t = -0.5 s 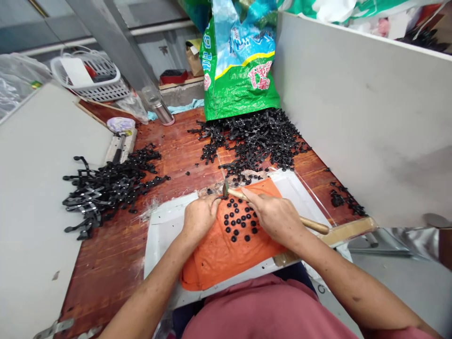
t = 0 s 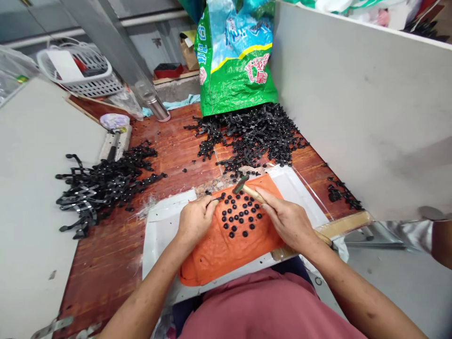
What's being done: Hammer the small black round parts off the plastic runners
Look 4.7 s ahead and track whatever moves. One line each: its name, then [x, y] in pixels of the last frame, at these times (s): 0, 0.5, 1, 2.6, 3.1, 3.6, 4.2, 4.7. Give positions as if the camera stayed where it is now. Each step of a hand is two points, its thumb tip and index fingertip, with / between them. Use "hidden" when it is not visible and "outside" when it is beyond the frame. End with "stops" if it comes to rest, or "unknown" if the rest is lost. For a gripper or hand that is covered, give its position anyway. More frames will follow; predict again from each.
wooden-handled hammer with green head: [258, 197] [266, 205] [255, 198] [239, 215] [240, 213] [274, 203] stops
black plastic runner: [214, 198] [216, 199] [216, 200] [222, 248] [231, 270] [210, 207] [217, 203] [217, 203]
left hand: [214, 201]/[216, 207] [218, 202]/[217, 207] [219, 204]/[217, 207] [215, 238]/[221, 217] [231, 248]/[240, 224] [205, 189]/[208, 195] [213, 185]/[216, 191] [213, 186]/[216, 191]
right hand: [265, 205]/[256, 188] [272, 212]/[263, 195] [261, 208]/[250, 189] [236, 234]/[234, 232] [236, 231]/[234, 228] [274, 213]/[267, 205] stops

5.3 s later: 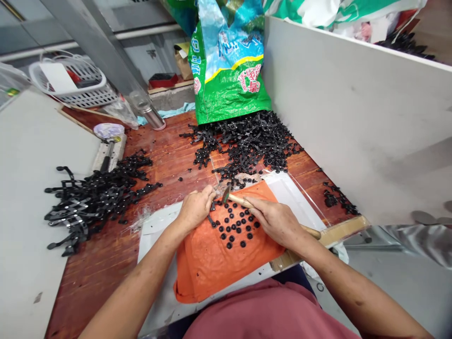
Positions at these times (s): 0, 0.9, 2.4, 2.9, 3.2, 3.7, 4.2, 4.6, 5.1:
wooden-handled hammer with green head: [246, 203] [240, 205] [275, 208] [274, 208] [274, 208] [274, 208] [274, 209] [280, 206] [237, 246]
black plastic runner: hidden hidden hidden hidden hidden hidden hidden [220, 200] [222, 257]
left hand: [213, 194]/[212, 198] [213, 195]/[211, 198] [182, 172]/[184, 173] [224, 162]/[221, 160] [218, 155]/[219, 158] [221, 162]/[220, 162] unknown
right hand: [250, 209]/[241, 197] [244, 211]/[236, 197] [279, 213]/[269, 203] [278, 213]/[269, 203] [278, 214]/[268, 204] [278, 213]/[268, 203] [279, 214]/[267, 205] [276, 219]/[271, 219] [231, 271]/[236, 264]

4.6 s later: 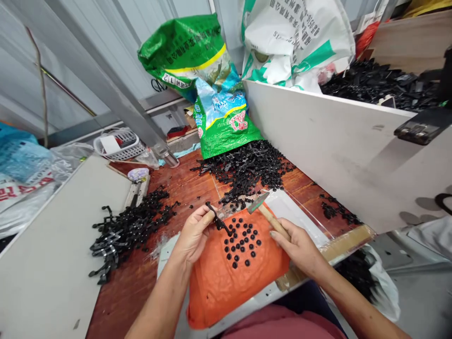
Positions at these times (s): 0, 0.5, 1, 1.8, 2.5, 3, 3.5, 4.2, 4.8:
wooden-handled hammer with green head: [273, 221] [237, 261] [274, 257] [276, 261] [274, 263] [266, 258] [254, 255] [250, 262] [241, 273]
black plastic runner: [218, 219] [224, 271] [217, 297] [224, 269] [225, 268] [226, 266] [226, 266] [216, 277] [231, 282]
left hand: [217, 212]/[216, 212] [221, 258]/[225, 253] [219, 277]/[220, 291] [223, 264]/[224, 279] [223, 263]/[226, 277] [224, 264]/[226, 278] [224, 264]/[226, 278] [211, 263]/[215, 262] [226, 294]/[231, 286]
right hand: [270, 233]/[268, 234] [234, 286]/[237, 279] [274, 274]/[270, 268] [278, 276]/[277, 276] [276, 277]/[276, 277] [272, 268]/[263, 258] [260, 267]/[248, 247] [251, 280]/[247, 276] [240, 293]/[241, 293]

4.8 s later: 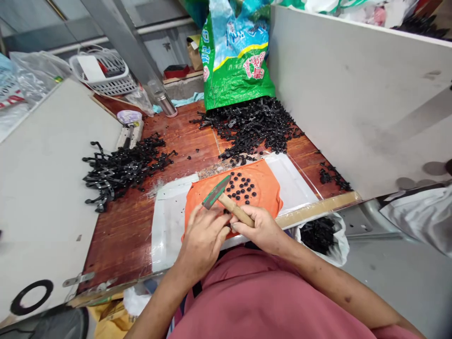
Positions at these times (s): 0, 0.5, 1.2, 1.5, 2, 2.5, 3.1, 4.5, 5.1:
wooden-handled hammer with green head: [237, 211] [256, 201] [264, 210] [255, 207] [254, 206] [259, 213] [256, 215] [249, 212] [249, 207]
black plastic runner: [227, 217] [218, 210] [222, 211] [221, 212] [221, 210] [221, 210] [222, 211] [220, 211] [210, 217]
left hand: [221, 224]/[226, 220] [216, 213]/[215, 224] [219, 214]/[217, 222] [220, 214]/[219, 220] [218, 212]/[219, 221] [218, 213]/[217, 223] [219, 214]/[217, 223] [220, 214]/[217, 218] [213, 202]/[217, 208]
right hand: [234, 225]/[235, 225] [256, 210]/[251, 211] [270, 217]/[262, 207] [262, 217]/[252, 201] [261, 217]/[251, 199] [267, 222]/[258, 207] [261, 222]/[254, 206] [261, 219]/[250, 203] [246, 220]/[243, 217]

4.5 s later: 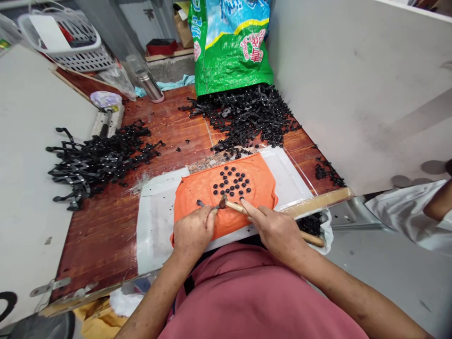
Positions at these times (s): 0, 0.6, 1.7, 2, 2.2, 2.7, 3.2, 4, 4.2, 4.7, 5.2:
wooden-handled hammer with green head: [244, 210] [244, 206] [242, 202] [242, 203] [244, 203] [270, 200] [268, 199] [241, 189] [246, 189] [242, 192] [238, 192]
black plastic runner: [213, 208] [202, 216] [229, 244] [224, 240] [214, 224] [208, 206] stops
left hand: [213, 211]/[210, 215] [205, 201]/[209, 206] [226, 233]/[232, 211] [225, 222]/[233, 214] [214, 213]/[220, 210] [202, 186]/[206, 191] [204, 185]/[206, 190] [204, 183]/[206, 188] [202, 182]/[206, 187] [205, 184]/[205, 188] [204, 185]/[203, 189]
right hand: [256, 217]/[245, 201] [241, 219]/[238, 216] [233, 215]/[234, 212] [229, 216]/[231, 212] [235, 215]/[233, 207] [264, 208]/[259, 203] [262, 208]/[258, 203] [247, 198]/[239, 184] [252, 196]/[244, 182] [249, 198]/[241, 184] [247, 200]/[237, 184]

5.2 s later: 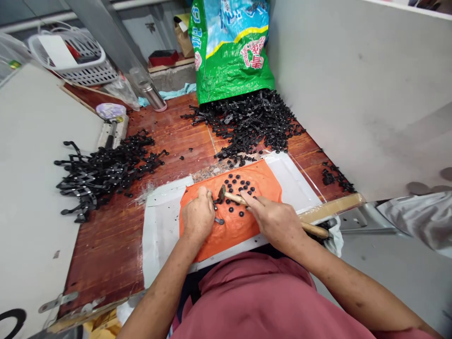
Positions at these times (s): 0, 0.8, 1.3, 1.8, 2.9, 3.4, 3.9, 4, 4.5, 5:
wooden-handled hammer with green head: [244, 202] [240, 204] [250, 196] [282, 192] [283, 191] [284, 191] [285, 193] [274, 195] [239, 206] [279, 196]
black plastic runner: hidden hidden hidden hidden [214, 119] [200, 184] [209, 202] [220, 214] [221, 213] [214, 203]
left hand: [209, 194]/[208, 197] [209, 195]/[207, 198] [210, 196]/[211, 199] [84, 126]/[83, 126] [220, 126]/[221, 128] [211, 174]/[205, 180] [215, 206]/[218, 208] [227, 217]/[227, 224] [223, 214]/[222, 219] [210, 200]/[208, 213]
right hand: [253, 209]/[242, 193] [253, 210]/[239, 195] [258, 206]/[249, 187] [287, 198]/[279, 188] [289, 199]/[280, 186] [287, 199]/[279, 188] [285, 201]/[277, 191] [272, 205]/[264, 197] [233, 225]/[235, 223] [281, 205]/[275, 199]

